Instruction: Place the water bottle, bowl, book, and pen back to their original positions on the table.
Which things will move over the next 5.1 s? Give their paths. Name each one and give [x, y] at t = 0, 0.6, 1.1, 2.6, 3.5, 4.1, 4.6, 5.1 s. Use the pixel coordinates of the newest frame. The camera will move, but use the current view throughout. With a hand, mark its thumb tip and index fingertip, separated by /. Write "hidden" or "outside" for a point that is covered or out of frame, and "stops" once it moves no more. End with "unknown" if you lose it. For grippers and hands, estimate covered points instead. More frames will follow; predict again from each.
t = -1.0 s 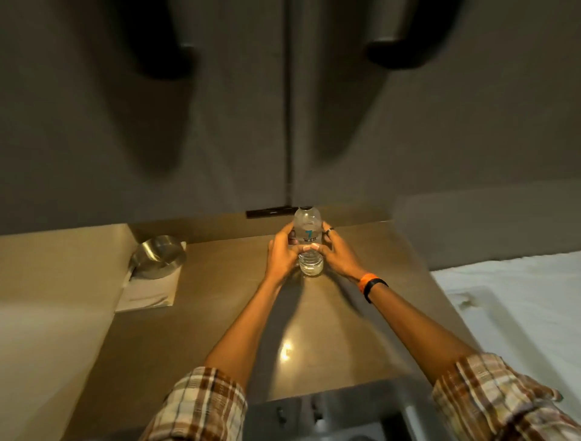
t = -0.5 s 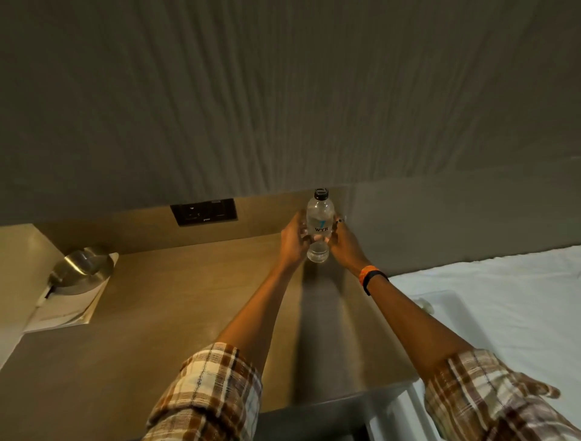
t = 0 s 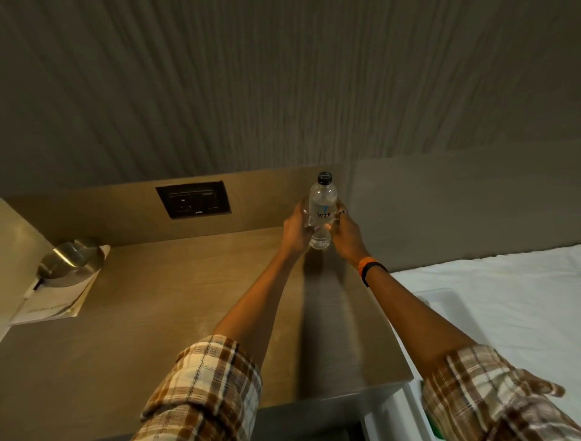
round steel bowl: [71, 262] [71, 262] [70, 262] [238, 248] [233, 251] stops
white marker pen with blue cap: [34, 286] [34, 286] [34, 286] [34, 286] [40, 270] [130, 268] [155, 267] [154, 264]
left hand: [316, 230]/[306, 207] [153, 293]/[134, 264] [68, 287]/[36, 268] [242, 272]/[230, 245] [71, 289]/[51, 276] [133, 282]/[139, 267] [155, 291]/[163, 275] [144, 292]/[157, 276]
right hand: [328, 225]/[329, 205] [166, 289]/[187, 256] [81, 276]/[84, 269] [235, 273]/[243, 263] [62, 283]/[65, 271] [136, 270]/[136, 265] [159, 269]/[162, 268] [156, 272]/[158, 277]

